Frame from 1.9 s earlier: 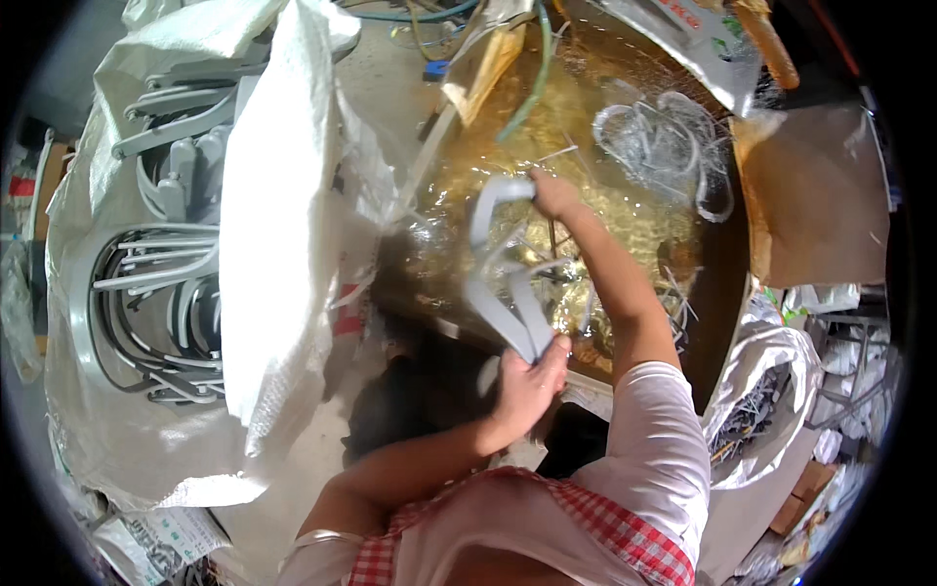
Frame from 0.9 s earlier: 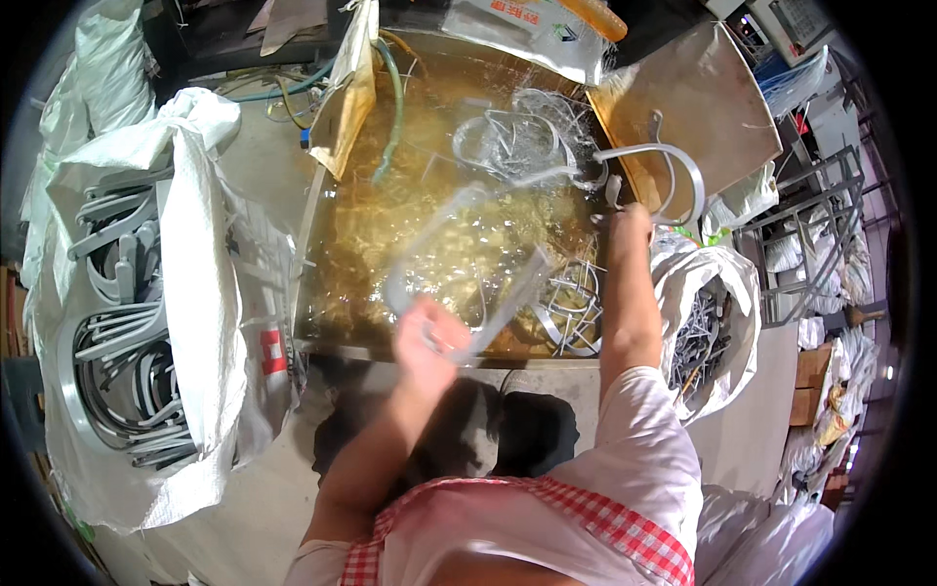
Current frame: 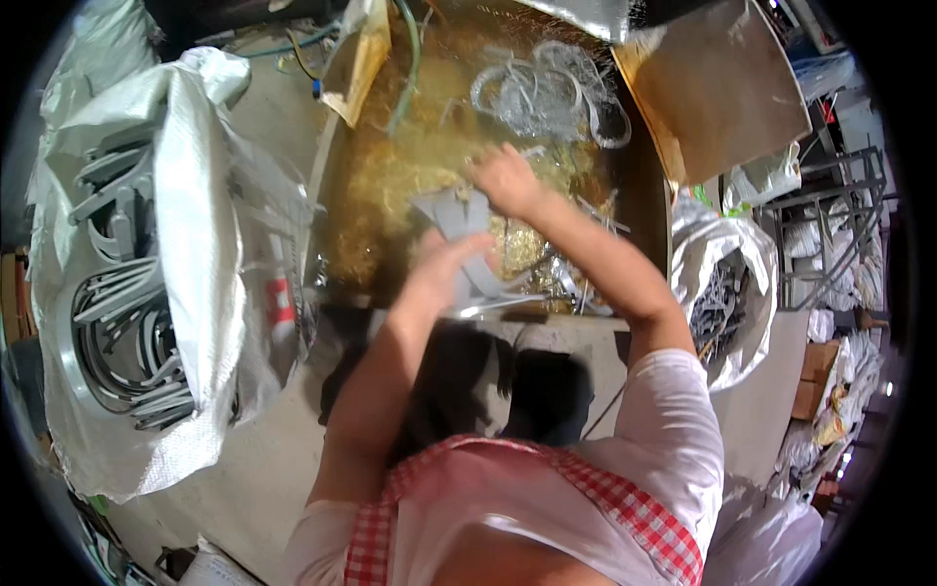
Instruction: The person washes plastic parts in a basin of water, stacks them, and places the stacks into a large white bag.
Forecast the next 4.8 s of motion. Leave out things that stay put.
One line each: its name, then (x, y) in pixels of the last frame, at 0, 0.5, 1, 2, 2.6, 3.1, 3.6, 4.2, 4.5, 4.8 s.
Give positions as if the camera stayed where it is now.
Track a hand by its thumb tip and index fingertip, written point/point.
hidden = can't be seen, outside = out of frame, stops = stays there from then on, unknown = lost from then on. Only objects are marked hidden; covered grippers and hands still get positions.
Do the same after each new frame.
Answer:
stack of gray plastic handles: (461, 231) (409, 214) (437, 217) (487, 231) (437, 132) (405, 130) (452, 149) (453, 89) hidden (130, 287)
large white woven bag with red logo: (168, 278) (168, 278) (168, 278) (168, 278) (168, 278) (168, 278) (168, 278) (168, 278) (165, 289) (154, 309)
left hand: (481, 228)/(479, 217) (368, 191)/(396, 174) (448, 213)/(450, 205) (476, 247)/(476, 215) (428, 219)/(396, 187) (394, 208)/(344, 178) (437, 232)/(383, 187) (220, 281)/(77, 170) unknown
right hand: (476, 178)/(470, 164) (475, 305)/(462, 285) (478, 241)/(477, 210) (473, 188)/(468, 175) (537, 173)/(502, 161) (536, 218)/(533, 200) (711, 271)/(751, 257) (418, 183)/(450, 78) (265, 355)/(213, 338) (225, 424)/(208, 439)

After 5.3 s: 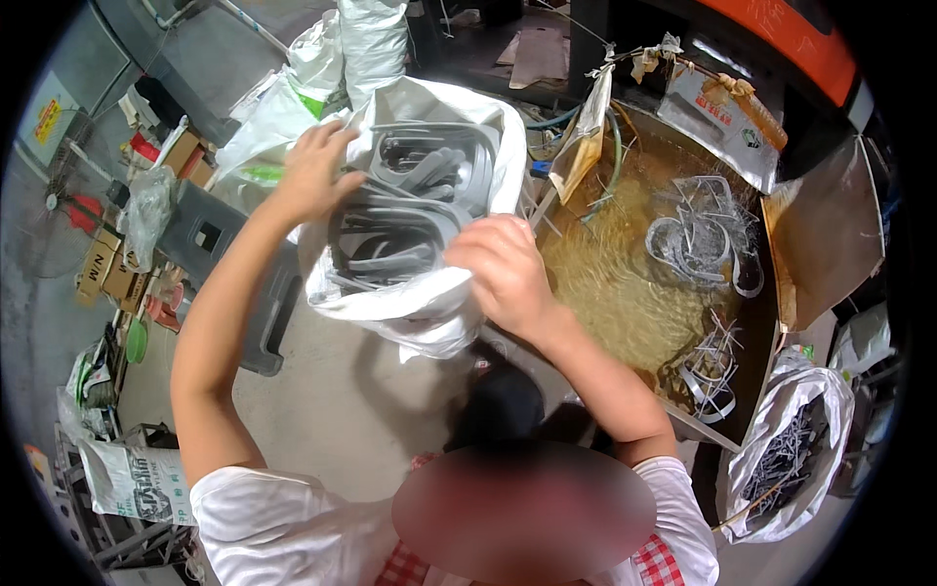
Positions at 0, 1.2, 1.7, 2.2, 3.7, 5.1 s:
stack of gray plastic handles: (707, 381) (715, 373) (711, 354) (640, 327) (650, 277) (639, 224)
large white woven bag with red logo: (414, 220) (399, 231) stops
left hand: (357, 180)/(355, 121) (637, 366)/(640, 356) (629, 344)/(626, 346) (625, 313)/(626, 315) (609, 327)/(607, 317) (614, 270)/(607, 262)
right hand: (470, 271)/(456, 258) (664, 395)/(676, 376) (649, 345)/(655, 341) (701, 375)/(712, 385) (640, 314)/(635, 307) (670, 246)/(665, 241)

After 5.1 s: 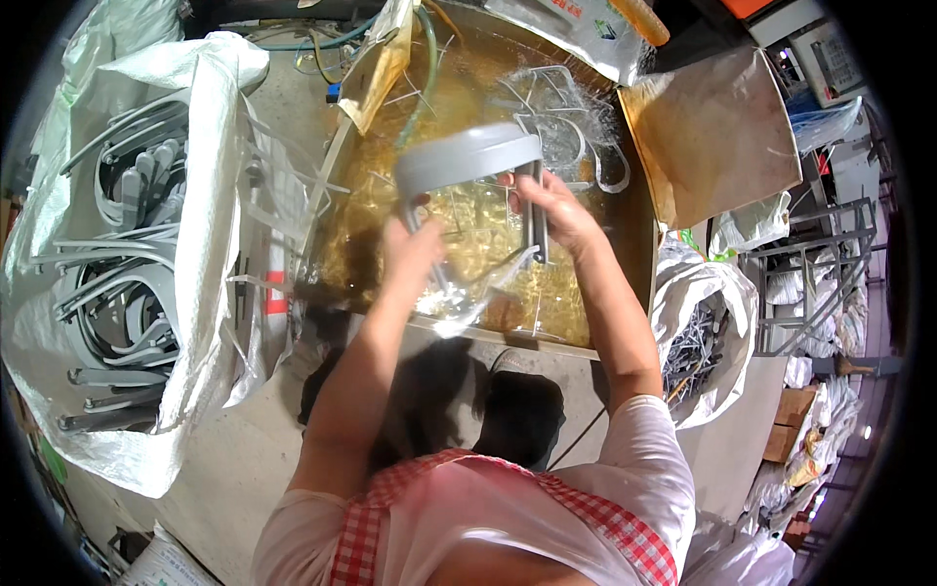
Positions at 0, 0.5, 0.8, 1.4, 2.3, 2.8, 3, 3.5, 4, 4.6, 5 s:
stack of gray plastic handles: (468, 158) (432, 147) (369, 132) (338, 137) (337, 144) (338, 149) (365, 136) (387, 144) (588, 224) outside (141, 232)
bunch of thin gray plastic scraps: hidden hidden (550, 295) (522, 251) (428, 195) (367, 185) (392, 192) (710, 302) (701, 402) hidden hidden
large white woven bag with red logo: (158, 264) (158, 264) (158, 264) (158, 264) (158, 264) (158, 264) (158, 264) (158, 264) (158, 264) (174, 246) (177, 234)
left hand: (443, 220)/(431, 208) (412, 215)/(397, 206) (391, 210)/(377, 208) (372, 211)/(362, 219) (374, 213)/(365, 215) (376, 227)/(362, 221) (387, 224)/(381, 226) (389, 220)/(382, 213) (525, 254)/(512, 223) (144, 461)/(70, 396) (86, 456)/(78, 452)
right hand: (519, 177)/(509, 167) (521, 271)/(519, 266) (542, 282)/(547, 289) (521, 217)/(526, 225) (426, 183)/(424, 186) (384, 165)/(379, 171) (403, 160)/(400, 164) (725, 304)/(727, 301) (634, 292)/(652, 260) outside (174, 231)/(176, 220)

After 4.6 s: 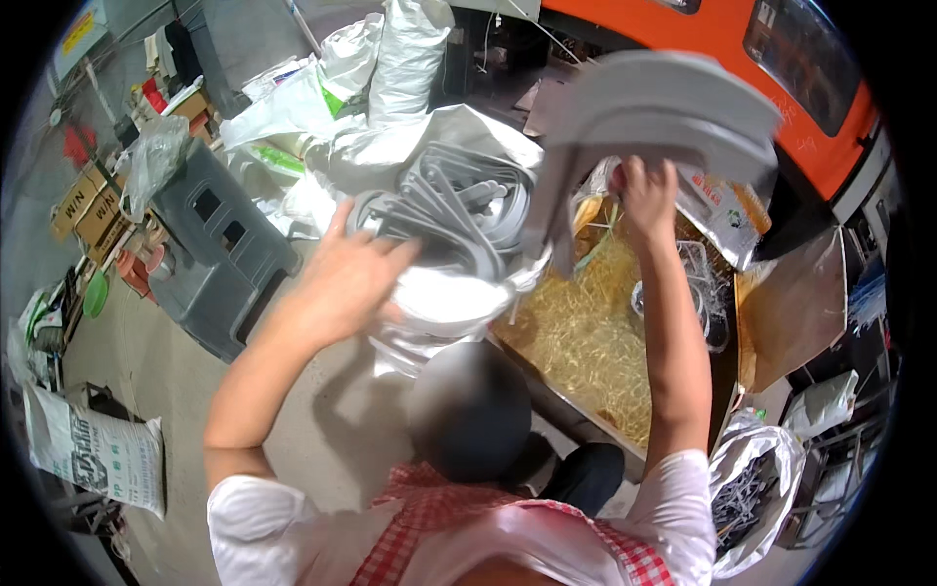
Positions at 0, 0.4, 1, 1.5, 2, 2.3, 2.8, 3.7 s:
stack of gray plastic handles: (659, 125) (434, 215) hidden hidden hidden hidden hidden hidden
stack of gray plastic handles: (685, 293) (685, 293) (685, 293) (685, 293) (662, 303) (647, 317) (615, 350) (624, 318)
left hand: (413, 311)/(433, 233) (340, 277)/(349, 266) (597, 426)/(617, 405) (608, 410)/(613, 397) (593, 396)/(587, 403) (591, 403)/(595, 387) (604, 371)/(607, 356) (602, 321)/(599, 320)
right hand: (621, 156)/(613, 165) (462, 231)/(461, 226) (604, 333)/(607, 325) (641, 334)/(659, 319) (638, 305)/(647, 315) (608, 334)/(610, 334) (578, 376)/(573, 376) (599, 345)/(595, 336)

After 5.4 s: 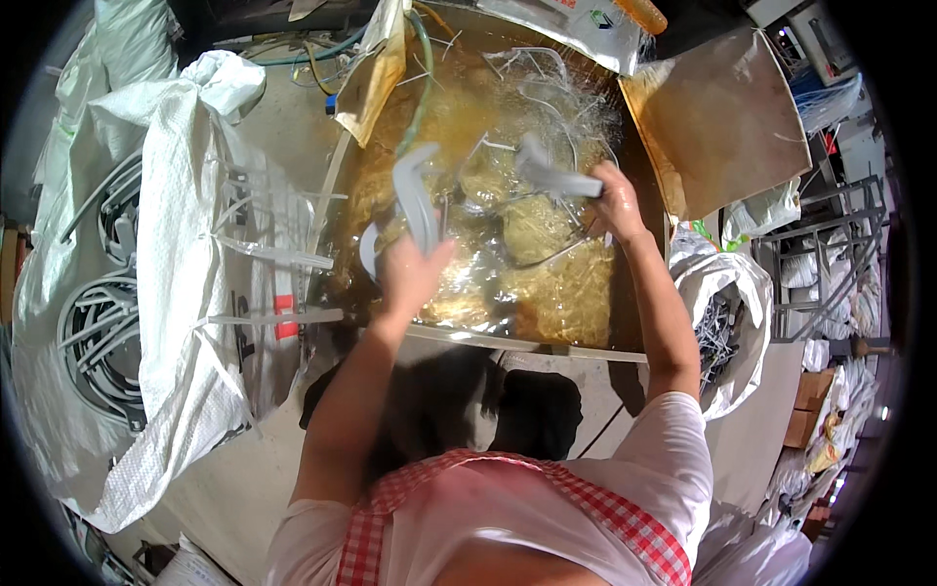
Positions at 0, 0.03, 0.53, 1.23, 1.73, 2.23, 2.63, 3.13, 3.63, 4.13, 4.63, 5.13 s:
stack of gray plastic handles: (416, 202) (412, 199) (414, 234) (408, 236) (465, 290) (426, 242) (429, 220) (401, 221) (431, 236) (411, 252) (395, 223) (466, 296)
left hand: (451, 249)/(439, 234) (451, 246)/(439, 228) (438, 261)/(442, 235) (374, 336)/(388, 293) (418, 385)/(435, 356) (401, 323)/(409, 281) (467, 264)/(460, 255) (443, 227)/(441, 209) (430, 243)/(459, 202) (412, 240)/(430, 209) (468, 263)/(468, 228) (471, 334)/(532, 292)
right hand: (587, 188)/(591, 183) (578, 193)/(580, 189) (452, 198)/(437, 163) (517, 202)/(466, 211) (542, 194)/(529, 193) (645, 185)/(642, 182) (602, 178)/(597, 185) (529, 270)/(520, 242) (523, 310)/(498, 288) (541, 268)/(537, 242) (596, 224)/(586, 209) (463, 247)/(439, 220)

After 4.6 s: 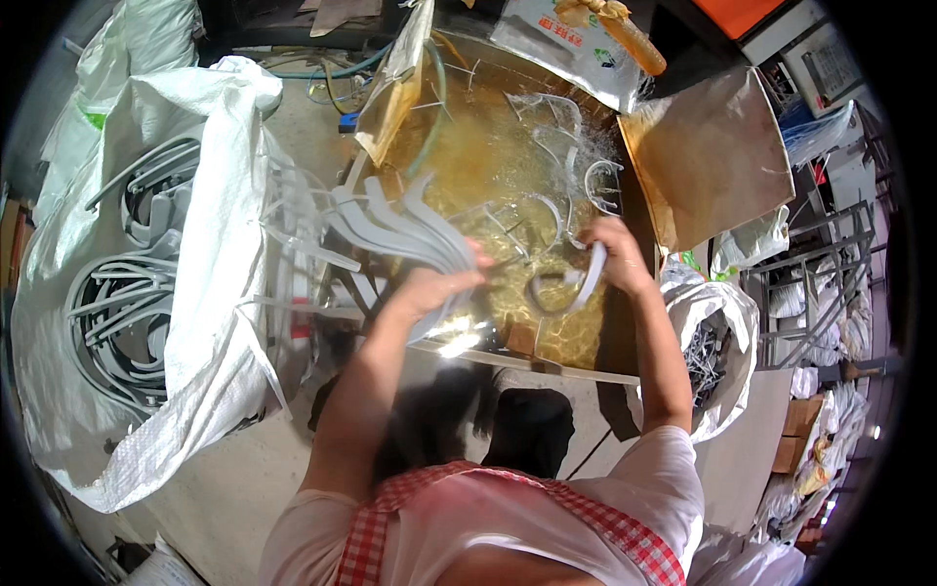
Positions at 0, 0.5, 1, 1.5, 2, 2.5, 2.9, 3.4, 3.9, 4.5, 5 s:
stack of gray plastic handles: (413, 237) (476, 306) (483, 262) (476, 203) (459, 171) (438, 182) (580, 263) hidden (92, 59) (148, 204) (156, 222)
large white woven bag with red logo: (173, 286) (173, 286) (173, 286) (173, 286) (173, 286) (173, 286) (173, 286) (173, 286) (157, 288) (151, 268) (169, 320)
left hand: (477, 279)/(477, 247) (482, 339)/(535, 307) (419, 225)/(429, 228) (451, 248)/(428, 226) (429, 247)/(428, 237) (429, 249)/(416, 239) (519, 279)/(479, 221) unknown
right hand: (592, 250)/(584, 236) (473, 265)/(452, 238) (511, 239)/(506, 234) (512, 236)/(518, 220) (521, 319)/(493, 305) (698, 338)/(725, 323) (560, 277)/(566, 258) (363, 15)/(346, 13) (177, 42)/(174, 36) (196, 97)/(194, 86) (495, 256)/(493, 238)

